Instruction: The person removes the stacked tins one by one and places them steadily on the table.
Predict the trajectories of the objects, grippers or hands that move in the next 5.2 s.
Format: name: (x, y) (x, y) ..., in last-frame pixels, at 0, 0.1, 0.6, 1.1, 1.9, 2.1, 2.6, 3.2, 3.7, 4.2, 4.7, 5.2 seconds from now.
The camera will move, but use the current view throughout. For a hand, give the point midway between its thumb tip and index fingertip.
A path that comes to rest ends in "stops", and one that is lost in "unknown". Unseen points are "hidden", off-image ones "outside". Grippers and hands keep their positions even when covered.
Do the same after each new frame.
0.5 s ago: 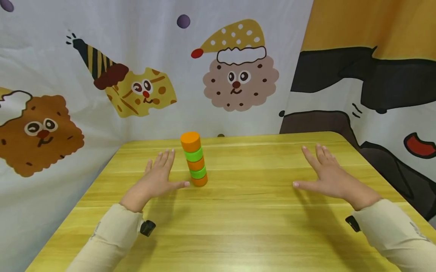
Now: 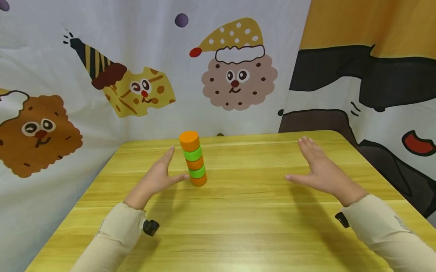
orange round tin: (190, 141) (190, 141) (190, 141) (190, 141) (190, 141) (190, 141) (190, 141) (189, 141) (190, 140) (190, 141) (191, 139) (200, 132)
left hand: (182, 161) (182, 160) (182, 158) (184, 159) (190, 157) (191, 156) stops
right hand: (295, 158) (292, 158) (276, 155) (257, 154) (229, 149) (222, 147) (205, 141) (195, 138) (192, 137) (191, 138) (193, 137) (203, 130)

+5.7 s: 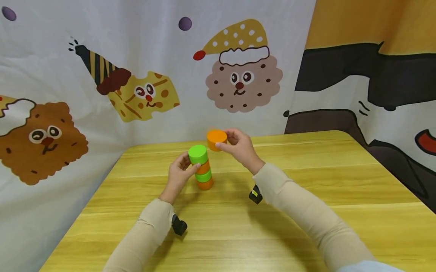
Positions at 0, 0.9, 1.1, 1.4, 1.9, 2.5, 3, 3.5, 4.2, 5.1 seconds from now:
orange round tin: (217, 140) (221, 163) (222, 167) (222, 169) (223, 176) (224, 178) stops
right hand: (219, 139) (223, 162) (223, 165) (223, 168) (224, 174) (226, 177) (226, 178) (226, 178) (216, 161) (200, 151)

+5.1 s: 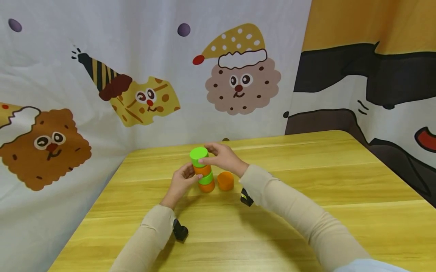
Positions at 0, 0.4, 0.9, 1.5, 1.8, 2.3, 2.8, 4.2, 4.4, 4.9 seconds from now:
green round tin: (200, 156) (199, 156) (200, 156) (209, 149) (216, 150) (228, 155) (236, 162) (244, 176) stops
right hand: (201, 153) (200, 153) (200, 153) (210, 147) (217, 148) (229, 153) (236, 160) (245, 173) stops

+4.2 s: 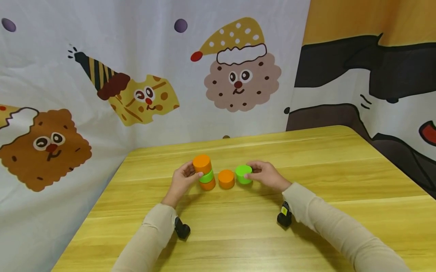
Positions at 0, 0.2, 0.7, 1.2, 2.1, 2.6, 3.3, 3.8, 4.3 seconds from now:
right hand: (245, 171) (246, 172) (247, 173) (246, 174) (248, 173) (245, 166) (229, 160) (216, 160) (207, 160)

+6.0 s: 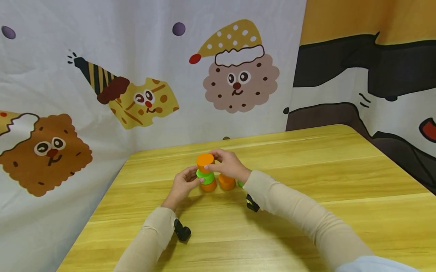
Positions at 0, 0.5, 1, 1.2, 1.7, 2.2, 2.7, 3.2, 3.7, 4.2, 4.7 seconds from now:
orange round tin: (206, 162) (210, 163) (220, 161) (224, 161) (237, 159) (247, 160) (257, 162) (264, 167) (264, 172) (264, 175) (265, 176)
right hand: (206, 161) (210, 162) (221, 161) (226, 160) (238, 159) (249, 159) (258, 161) (266, 166) (266, 171) stops

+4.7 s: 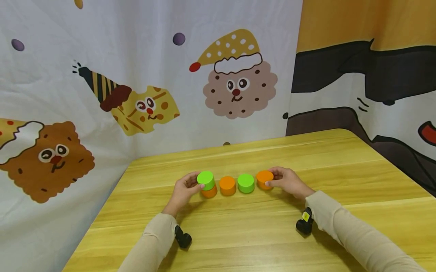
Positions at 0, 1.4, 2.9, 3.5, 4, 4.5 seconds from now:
right hand: (267, 178) (270, 167) (216, 177) (208, 178) stops

